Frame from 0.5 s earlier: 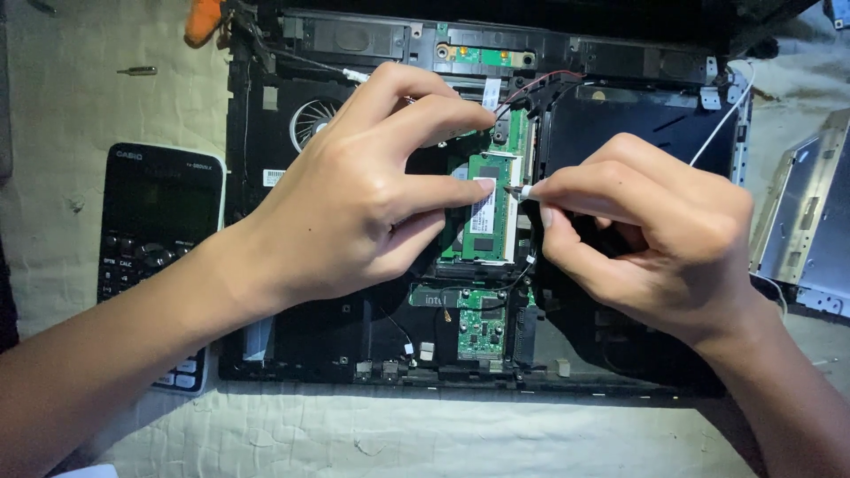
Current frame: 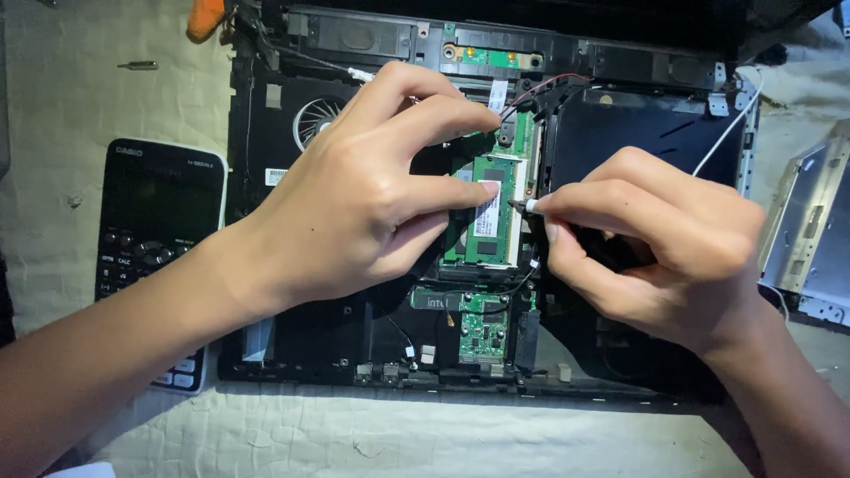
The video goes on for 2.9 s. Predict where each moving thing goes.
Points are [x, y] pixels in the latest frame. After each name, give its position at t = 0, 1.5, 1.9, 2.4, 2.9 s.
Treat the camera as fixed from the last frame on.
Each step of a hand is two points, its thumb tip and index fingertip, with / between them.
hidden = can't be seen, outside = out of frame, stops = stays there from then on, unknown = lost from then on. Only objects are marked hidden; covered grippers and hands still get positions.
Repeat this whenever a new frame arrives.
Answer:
white cable with metal-tipped plug: [529, 206] [529, 226] [529, 230] [530, 228] [531, 244]
right hand: [551, 208]/[543, 204] [548, 226]/[547, 228] [544, 229]/[546, 229] [549, 226]/[546, 235] [545, 237]/[547, 244]

